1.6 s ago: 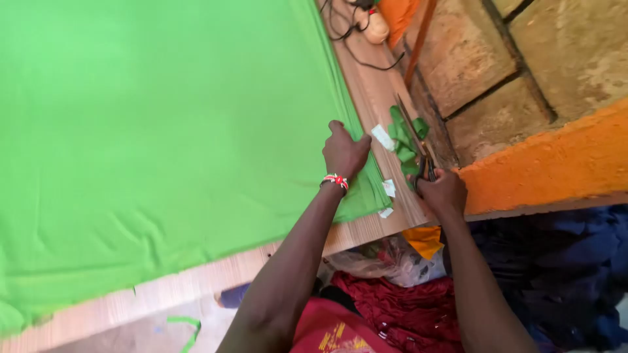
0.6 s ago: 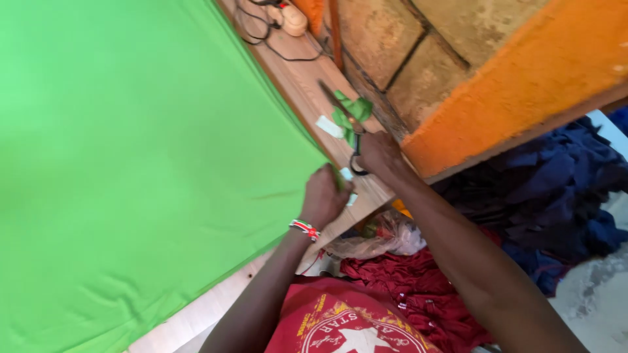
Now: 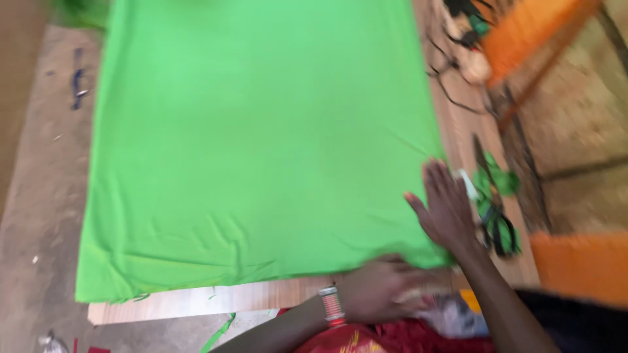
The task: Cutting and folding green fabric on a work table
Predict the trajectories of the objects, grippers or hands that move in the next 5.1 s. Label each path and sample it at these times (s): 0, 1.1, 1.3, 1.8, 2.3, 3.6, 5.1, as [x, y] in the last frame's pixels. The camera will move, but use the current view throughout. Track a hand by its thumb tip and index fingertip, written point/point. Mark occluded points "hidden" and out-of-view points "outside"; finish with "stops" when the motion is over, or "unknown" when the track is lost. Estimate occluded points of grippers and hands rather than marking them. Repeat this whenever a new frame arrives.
left hand: [414, 302]/[426, 274] outside outside outside outside outside outside
right hand: [407, 197]/[426, 165] [157, 206]/[186, 177] outside outside outside outside outside

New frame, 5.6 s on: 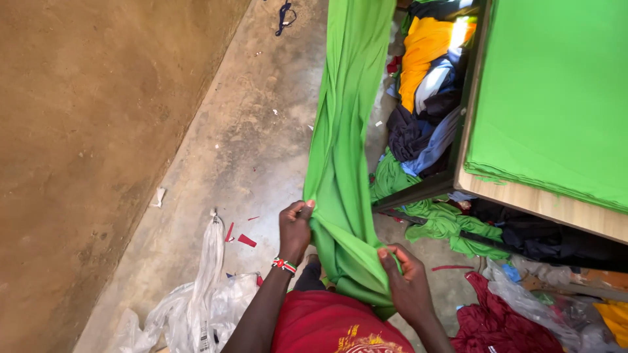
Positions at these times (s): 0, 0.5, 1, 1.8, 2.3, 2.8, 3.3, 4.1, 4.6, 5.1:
large green fabric sheet: [345, 152] [365, 180] [361, 161] [278, 139] [283, 124] [278, 137] [288, 178] [277, 162] [288, 153] [276, 159]
left hand: [312, 201]/[304, 220] [315, 230]/[323, 231] [306, 190]/[319, 188] [122, 204]/[121, 200] [262, 211]/[265, 224] [256, 191]/[263, 186] [216, 241]/[214, 242] [242, 232]/[248, 210] [236, 227]/[233, 212] [260, 247]/[259, 238]
right hand: [382, 250]/[379, 262] [395, 290]/[384, 298] [389, 259]/[382, 268] [422, 266]/[425, 260] [258, 243]/[259, 249] [285, 270]/[286, 282] [343, 271]/[343, 265] [290, 230]/[297, 232] [317, 224]/[323, 235] [251, 237]/[262, 239]

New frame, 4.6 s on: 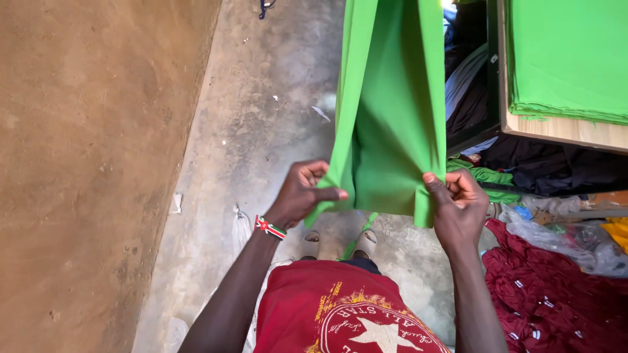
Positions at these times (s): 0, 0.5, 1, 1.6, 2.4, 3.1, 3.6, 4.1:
large green fabric sheet: [391, 113] [382, 120] [379, 119] [374, 118] [357, 111] [376, 91] [385, 65] [385, 64]
left hand: [346, 195]/[338, 182] [370, 211]/[365, 203] [370, 195]/[362, 197] [371, 199]/[367, 195] [365, 200]/[367, 196] [375, 183]/[375, 184] [377, 165]/[375, 163] [376, 158]/[379, 159]
right hand: [430, 176]/[439, 186] [380, 197]/[387, 199] [380, 213]/[385, 210] [377, 217]/[383, 211] [370, 218]/[373, 208] [392, 188]/[389, 170] [393, 150]/[400, 158] [393, 147]/[397, 150]

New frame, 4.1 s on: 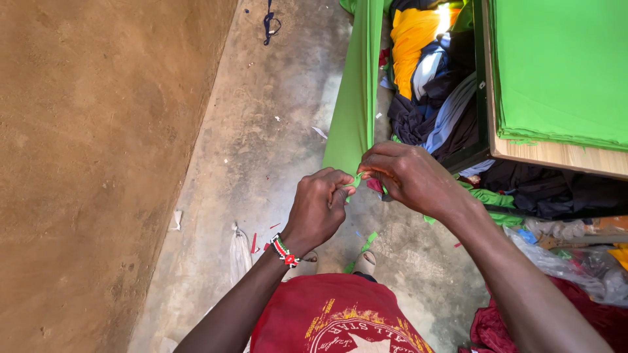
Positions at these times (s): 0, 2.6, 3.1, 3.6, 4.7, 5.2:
large green fabric sheet: [355, 98] [515, 16] [542, 7] outside outside outside
left hand: [350, 185]/[353, 185] [299, 117]/[298, 111] unknown
right hand: [363, 175]/[368, 177] outside outside outside outside outside

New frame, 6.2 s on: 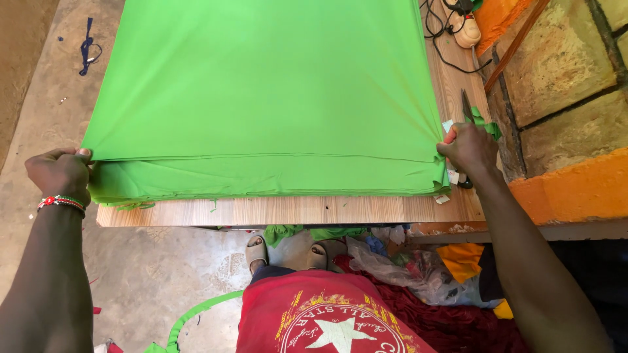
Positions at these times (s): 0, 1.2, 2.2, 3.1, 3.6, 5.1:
large green fabric sheet: [270, 78] [273, 107] [272, 109] [276, 115] stops
left hand: [90, 155]/[85, 157] [88, 186]/[82, 191] [86, 191]/[80, 195] [87, 195]/[79, 198] [89, 196]/[85, 199] [89, 201]/[85, 200]
right hand: [441, 147]/[448, 148] [449, 173]/[455, 177] [451, 172]/[462, 177] [455, 173]/[464, 178] [457, 175]/[468, 180] [459, 178]/[471, 184]

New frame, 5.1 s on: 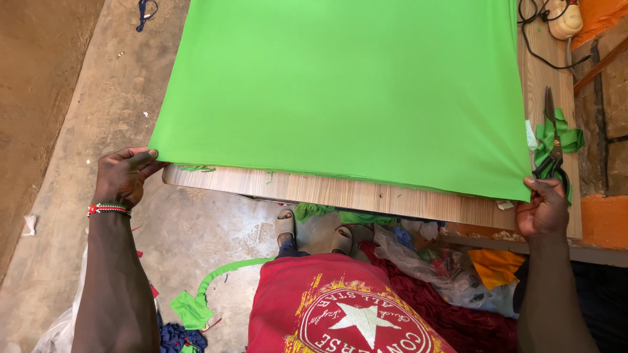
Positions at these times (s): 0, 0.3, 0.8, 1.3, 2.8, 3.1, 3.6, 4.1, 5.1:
large green fabric sheet: [348, 90] [348, 90] [348, 88] [347, 89] [345, 72] [339, 67] [337, 53] [348, 30] [356, 7]
left hand: [155, 153]/[152, 151] [154, 153]/[152, 151] [157, 152]/[153, 152] [157, 151]/[149, 153] [171, 157]/[187, 118] [167, 147]/[186, 121] [346, 86]/[351, 61] [380, 77]/[375, 46] [380, 77]/[383, 35]
right hand: [529, 180]/[542, 188] [530, 179]/[542, 188] [527, 178]/[536, 183] [520, 180]/[528, 182] [295, 136]/[298, 98] [278, 139]/[285, 102] [278, 139]/[293, 115] [356, 104]/[353, 94] [457, 18]/[468, 4]

